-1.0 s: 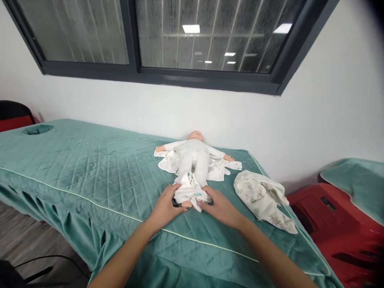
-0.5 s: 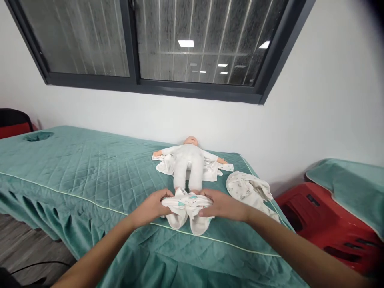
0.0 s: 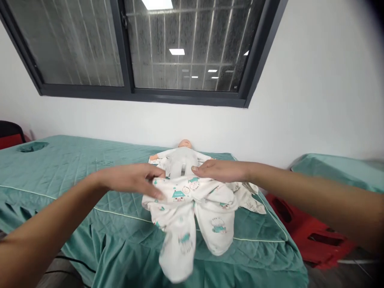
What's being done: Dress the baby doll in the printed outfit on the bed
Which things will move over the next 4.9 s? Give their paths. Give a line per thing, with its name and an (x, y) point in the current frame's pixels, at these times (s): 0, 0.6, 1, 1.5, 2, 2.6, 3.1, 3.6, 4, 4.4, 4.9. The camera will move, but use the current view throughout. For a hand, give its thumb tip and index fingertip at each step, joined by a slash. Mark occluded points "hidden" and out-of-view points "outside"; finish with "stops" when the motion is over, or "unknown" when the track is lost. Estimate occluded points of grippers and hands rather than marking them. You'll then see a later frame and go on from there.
white printed baby pants: (191, 212) (226, 216) (233, 237) (192, 198) (145, 147) (143, 182) (143, 182) (143, 182) (143, 182) (143, 182) (143, 189)
baby doll with white cloth body: (183, 158) (183, 158) (183, 158) (183, 158) (183, 158) (183, 158) (186, 158) (151, 148) (130, 150) stops
white baby shirt: (203, 159) (203, 159) (203, 159) (203, 159) (203, 159) (203, 159) (203, 159) (203, 159) (203, 159) (203, 159) (183, 165)
right hand: (192, 172)/(201, 188) (241, 178)/(230, 184) (260, 173)/(264, 174) (259, 176)/(249, 177) (153, 128)/(145, 126) (175, 173)/(170, 170) (185, 140)/(193, 142) unknown

